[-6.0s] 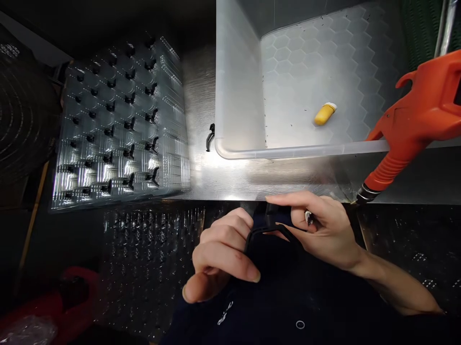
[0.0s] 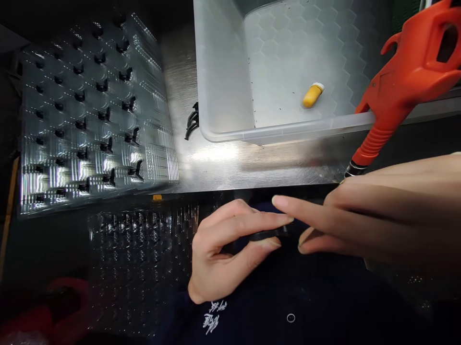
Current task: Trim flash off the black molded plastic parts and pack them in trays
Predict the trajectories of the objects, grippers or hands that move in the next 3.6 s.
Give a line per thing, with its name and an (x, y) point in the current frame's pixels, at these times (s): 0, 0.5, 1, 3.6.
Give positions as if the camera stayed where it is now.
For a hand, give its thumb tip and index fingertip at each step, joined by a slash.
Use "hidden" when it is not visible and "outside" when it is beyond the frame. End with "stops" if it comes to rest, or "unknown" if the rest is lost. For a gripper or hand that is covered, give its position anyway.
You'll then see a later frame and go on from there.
black Y-shaped plastic part: (265, 235) (336, 245) (293, 203) hidden
cream-handled utility knife: hidden (297, 206) (329, 187) hidden
left hand: (283, 240)/(298, 221) (331, 256)/(327, 235) (289, 213)/(283, 208) unknown

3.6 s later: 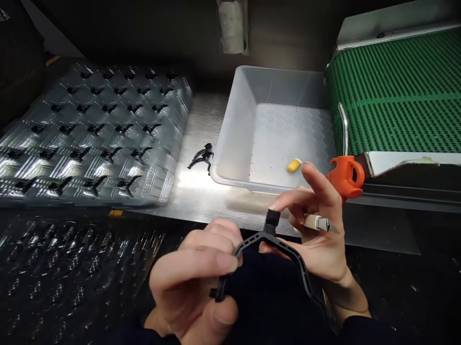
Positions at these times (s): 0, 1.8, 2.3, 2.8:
cream-handled utility knife: (317, 223) (314, 229) (328, 231) (335, 235)
right hand: (253, 242)/(305, 163) (258, 243)/(304, 181) (266, 250)/(317, 179) (276, 255)/(331, 175)

